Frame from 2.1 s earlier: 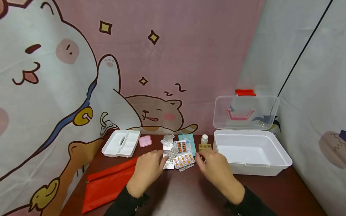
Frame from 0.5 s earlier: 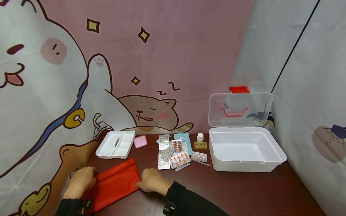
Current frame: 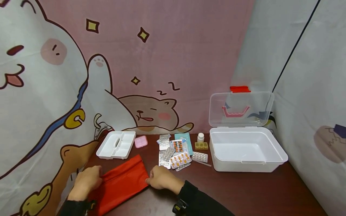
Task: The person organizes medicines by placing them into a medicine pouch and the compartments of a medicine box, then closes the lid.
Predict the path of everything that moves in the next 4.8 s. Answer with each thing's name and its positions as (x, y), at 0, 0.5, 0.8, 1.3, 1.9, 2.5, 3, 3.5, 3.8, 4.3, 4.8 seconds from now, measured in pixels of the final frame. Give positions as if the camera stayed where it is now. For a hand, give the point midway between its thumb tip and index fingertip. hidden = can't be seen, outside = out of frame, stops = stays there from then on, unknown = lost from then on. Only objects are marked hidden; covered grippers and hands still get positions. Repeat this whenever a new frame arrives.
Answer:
red medicine pouch: (120, 184) (131, 161) (137, 160) (144, 160) (143, 156) (139, 161) (141, 161) (143, 163) stops
orange-and-white capsule blister pack: (180, 160) (180, 160) (180, 160) (180, 160) (180, 160) (180, 160) (180, 160) (180, 160) (177, 160) (173, 160) (175, 162)
left hand: (100, 178) (111, 159) (123, 158) (139, 155) (141, 149) (140, 154) stops
right hand: (151, 184) (162, 164) (165, 158) (170, 150) (161, 154) (142, 171) (149, 171) (156, 172) (162, 161) (179, 159) (179, 159)

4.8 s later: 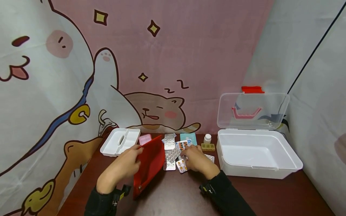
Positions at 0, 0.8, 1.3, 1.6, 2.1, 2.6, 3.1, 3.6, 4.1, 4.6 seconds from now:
orange-and-white capsule blister pack: (183, 165) (183, 165) (184, 164) (180, 157) (155, 161) (148, 173) (146, 178) stops
right hand: (185, 161) (186, 164) (185, 164) (177, 152) (159, 152) (151, 163) (150, 170) (159, 157) (184, 147) (186, 148)

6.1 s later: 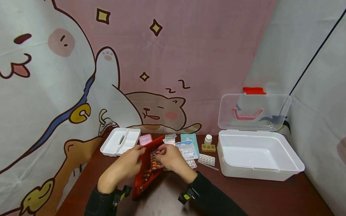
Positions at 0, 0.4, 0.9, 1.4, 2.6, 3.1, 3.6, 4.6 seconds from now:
red-and-orange capsule blister pack: (156, 161) (151, 164) (150, 166) (153, 163) (153, 163) (152, 163) (152, 162) (150, 167)
silver blister pack of white tablets: hidden hidden hidden hidden (172, 156) (175, 153) (170, 144) (154, 162)
right hand: (158, 155) (156, 156) (154, 161) (157, 153) (179, 154) (179, 146) (173, 136) (157, 154)

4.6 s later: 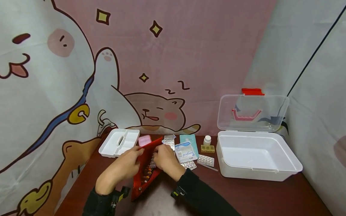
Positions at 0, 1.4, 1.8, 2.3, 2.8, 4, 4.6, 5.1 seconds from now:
silver-backed red-and-yellow capsule blister pack: hidden (169, 163) (166, 163) hidden hidden (157, 159) (150, 165) (147, 165)
right hand: (156, 155) (171, 154) (169, 160) (170, 161) (174, 158) (161, 153) (152, 159) (151, 163)

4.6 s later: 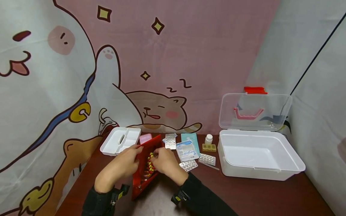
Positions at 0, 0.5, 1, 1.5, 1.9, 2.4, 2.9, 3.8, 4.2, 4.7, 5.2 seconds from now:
silver-backed red-and-yellow capsule blister pack: (151, 164) (148, 164) (145, 170) (150, 167) (150, 167) (150, 167) (150, 166) (148, 169) stops
silver blister pack of round white tablets: (189, 165) (189, 165) (189, 165) (187, 166) (185, 167) (184, 168) (184, 169) (159, 158) (146, 171) (145, 173) (144, 175)
right hand: (154, 158) (152, 162) (149, 164) (167, 154) (184, 163) (185, 169) (184, 169) (161, 151) (148, 162) (147, 170) (150, 162)

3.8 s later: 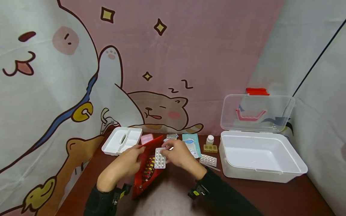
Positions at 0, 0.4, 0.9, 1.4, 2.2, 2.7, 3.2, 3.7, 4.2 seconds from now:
silver blister pack of round white tablets: (160, 158) (147, 171) (146, 173) stops
silver blister pack of small tablets: (208, 160) (208, 160) (208, 160) (208, 160) hidden hidden hidden (187, 145) (161, 153)
right hand: (162, 151) (149, 162) (148, 170) (151, 162) (205, 155) (205, 159) (205, 153) (188, 141) (164, 148)

